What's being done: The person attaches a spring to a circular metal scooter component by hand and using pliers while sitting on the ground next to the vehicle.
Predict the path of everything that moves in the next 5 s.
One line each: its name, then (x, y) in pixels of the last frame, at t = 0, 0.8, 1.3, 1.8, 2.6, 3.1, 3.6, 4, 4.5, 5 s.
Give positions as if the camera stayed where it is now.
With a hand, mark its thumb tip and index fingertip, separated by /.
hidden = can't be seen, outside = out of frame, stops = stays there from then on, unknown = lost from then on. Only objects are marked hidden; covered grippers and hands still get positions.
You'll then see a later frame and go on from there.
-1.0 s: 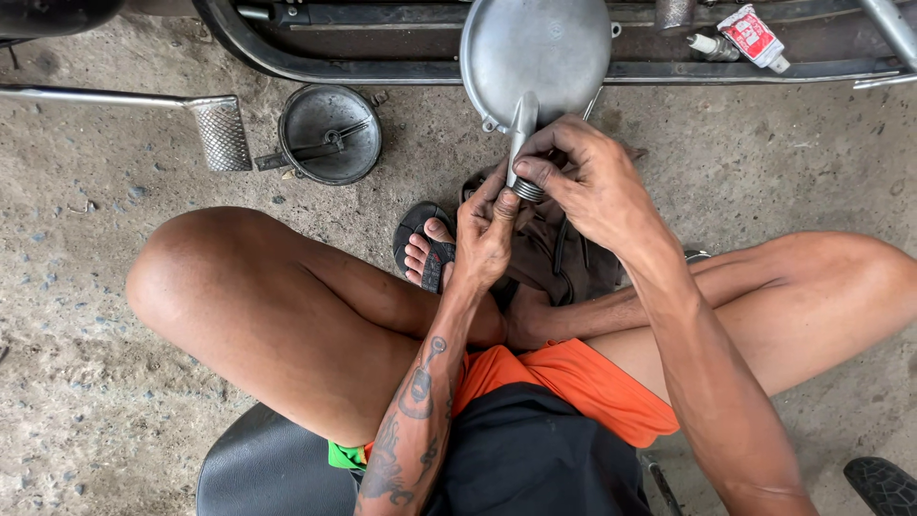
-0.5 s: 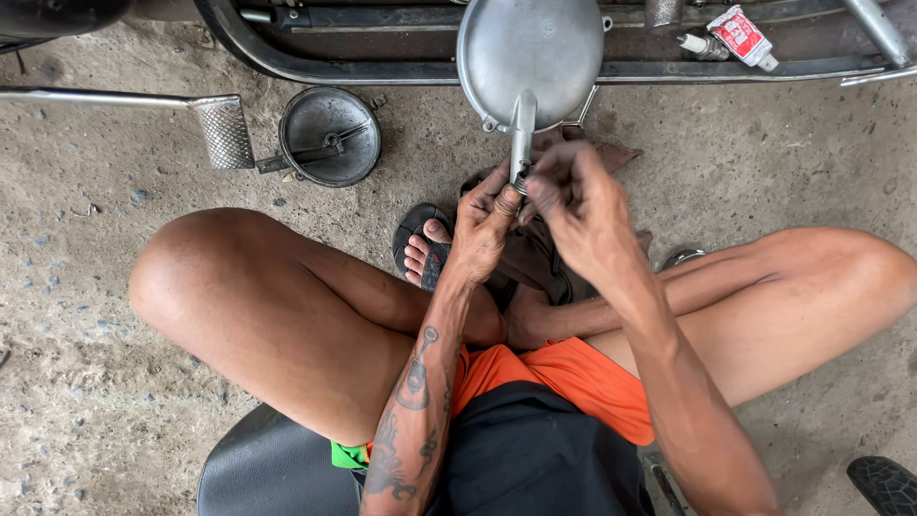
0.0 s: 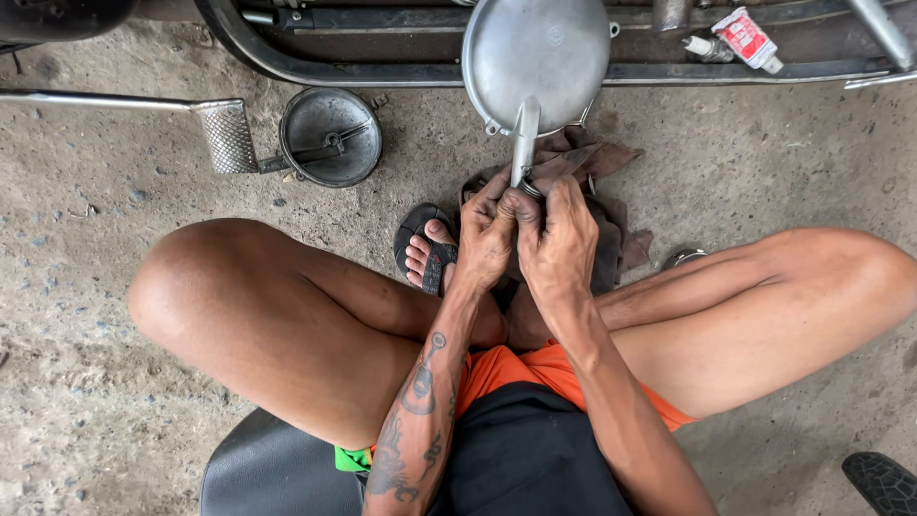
round silver metal cover with stem: (536, 63) (534, 69) (533, 64) (537, 68) (536, 81) (538, 87) (543, 81) (545, 84) (547, 78) (539, 78)
left hand: (515, 183)/(523, 153) (517, 184)/(523, 160) (513, 189)/(513, 154) (517, 195)/(520, 161) (496, 195)/(524, 167) (536, 191)/(551, 180) (521, 190)/(550, 176) (530, 212)/(528, 154) (527, 202)/(523, 153) (514, 194)/(512, 157)
right hand: (512, 194)/(530, 191) (517, 180)/(531, 188) (510, 184)/(521, 192) (515, 195)/(517, 194) (528, 201)/(528, 200) (538, 196)/(539, 194) (542, 202)/(547, 191) (538, 196)/(541, 193) (536, 198)/(529, 200) (521, 203)/(534, 197)

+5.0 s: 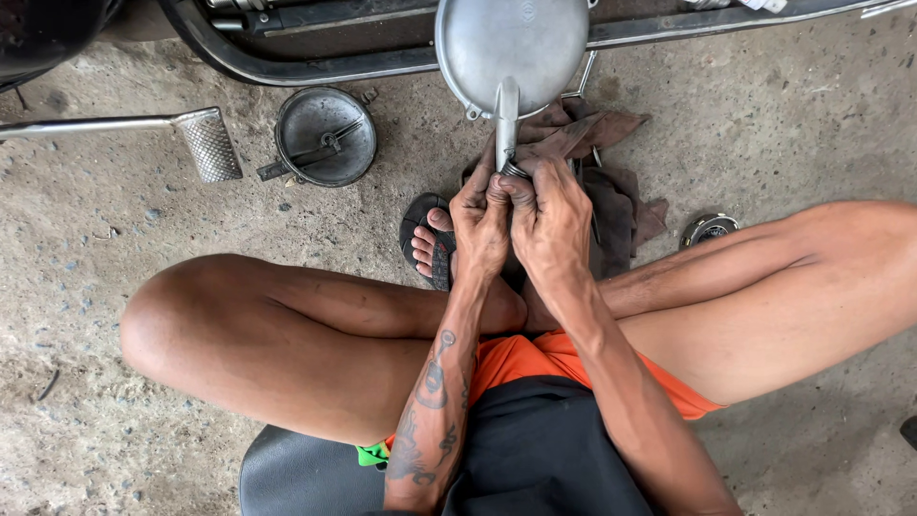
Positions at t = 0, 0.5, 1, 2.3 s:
small metal coil spring: (513, 169) (511, 161) (510, 165) (508, 189)
left hand: (499, 172)/(494, 134) (505, 165)/(497, 128) (507, 169)/(497, 126) (500, 184)/(489, 154)
right hand: (497, 180)/(513, 173) (499, 157)/(506, 163) (513, 164)/(513, 171) (586, 86)/(598, 101)

